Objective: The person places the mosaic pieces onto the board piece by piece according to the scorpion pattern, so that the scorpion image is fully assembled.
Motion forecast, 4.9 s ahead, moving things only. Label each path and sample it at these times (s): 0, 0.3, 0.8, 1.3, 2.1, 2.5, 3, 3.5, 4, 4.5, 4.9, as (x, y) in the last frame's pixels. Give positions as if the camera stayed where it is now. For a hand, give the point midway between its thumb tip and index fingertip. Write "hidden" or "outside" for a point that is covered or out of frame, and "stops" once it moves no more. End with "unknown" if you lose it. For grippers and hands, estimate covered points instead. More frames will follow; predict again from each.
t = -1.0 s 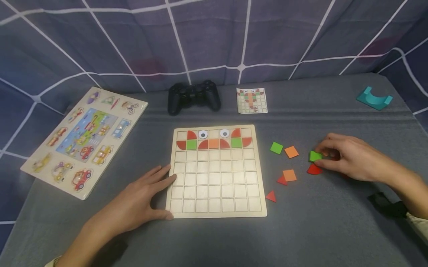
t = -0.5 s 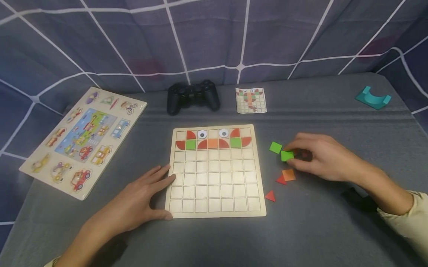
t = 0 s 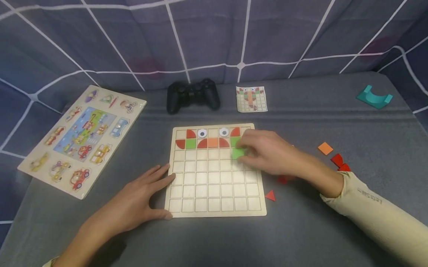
green square tile: (238, 153) (213, 154) (203, 154) stops
orange square tile: (291, 151) (291, 151) (291, 151) (291, 151) (291, 151) (291, 151) (291, 151) (291, 152) (286, 149) (247, 151) (219, 154)
right hand: (237, 157) (211, 157) (203, 157) (201, 158) (201, 153) (233, 149) (283, 146) (295, 156) (289, 153) (249, 155) (221, 158)

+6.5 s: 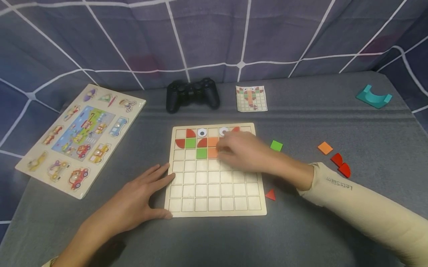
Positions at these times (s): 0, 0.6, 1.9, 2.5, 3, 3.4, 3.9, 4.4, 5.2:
green square tile: (277, 146) (276, 147) (279, 148) (262, 151) (233, 154) (225, 152) stops
right hand: (220, 157) (260, 151) (278, 151) (261, 154) (232, 156) (224, 155) (223, 154) (223, 149) (286, 159)

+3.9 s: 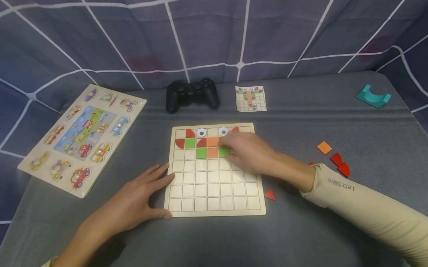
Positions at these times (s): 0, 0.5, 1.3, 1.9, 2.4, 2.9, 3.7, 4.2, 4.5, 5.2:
red quarter-circle tile: (312, 164) hidden hidden (313, 168) (313, 169) (307, 166) (265, 160) (225, 165) (211, 163) (202, 164)
right hand: (223, 153) (223, 148) (284, 157) (311, 171) (313, 175) (301, 170) (260, 162) (221, 169) (208, 166) (199, 168)

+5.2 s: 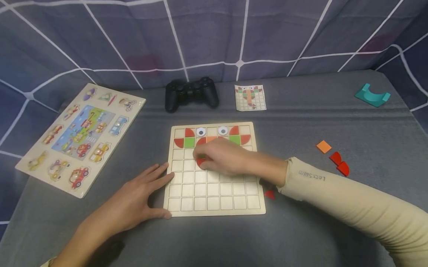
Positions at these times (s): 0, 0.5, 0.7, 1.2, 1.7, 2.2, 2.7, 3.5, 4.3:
orange square tile: (289, 172) (289, 172) (289, 172) (289, 172) (289, 172) (289, 172) (291, 173) (288, 170) (226, 166)
right hand: (199, 167) (197, 168) (197, 169) (201, 168) (209, 166) (263, 160) (287, 177) (286, 174) (223, 169)

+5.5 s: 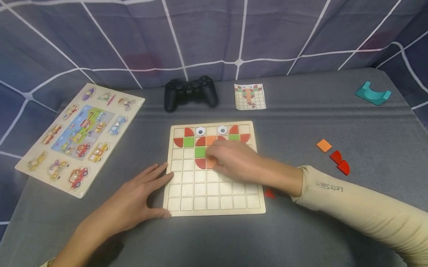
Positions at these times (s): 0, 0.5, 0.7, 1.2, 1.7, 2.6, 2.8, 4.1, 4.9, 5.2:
red quarter-circle tile: (336, 156) (336, 156) (336, 156) (336, 156) (336, 156) (336, 157) (336, 157) (321, 158) (244, 160) (227, 161)
right hand: (212, 164) (211, 165) (213, 164) (212, 165) (250, 162) (338, 158) (337, 157) (318, 162) (242, 165) (222, 163)

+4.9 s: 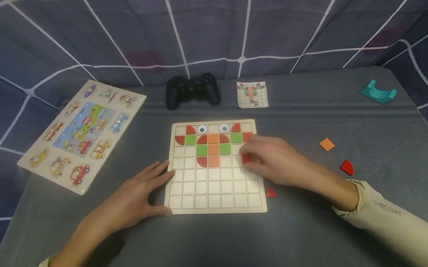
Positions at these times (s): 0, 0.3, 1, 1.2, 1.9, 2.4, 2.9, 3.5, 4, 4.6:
red quarter-circle tile: (246, 159) (229, 159) (224, 159) stops
right hand: (244, 164) (223, 162) (220, 163) (220, 163) (224, 163) (233, 161) (267, 160) (325, 143) (330, 145) (330, 147)

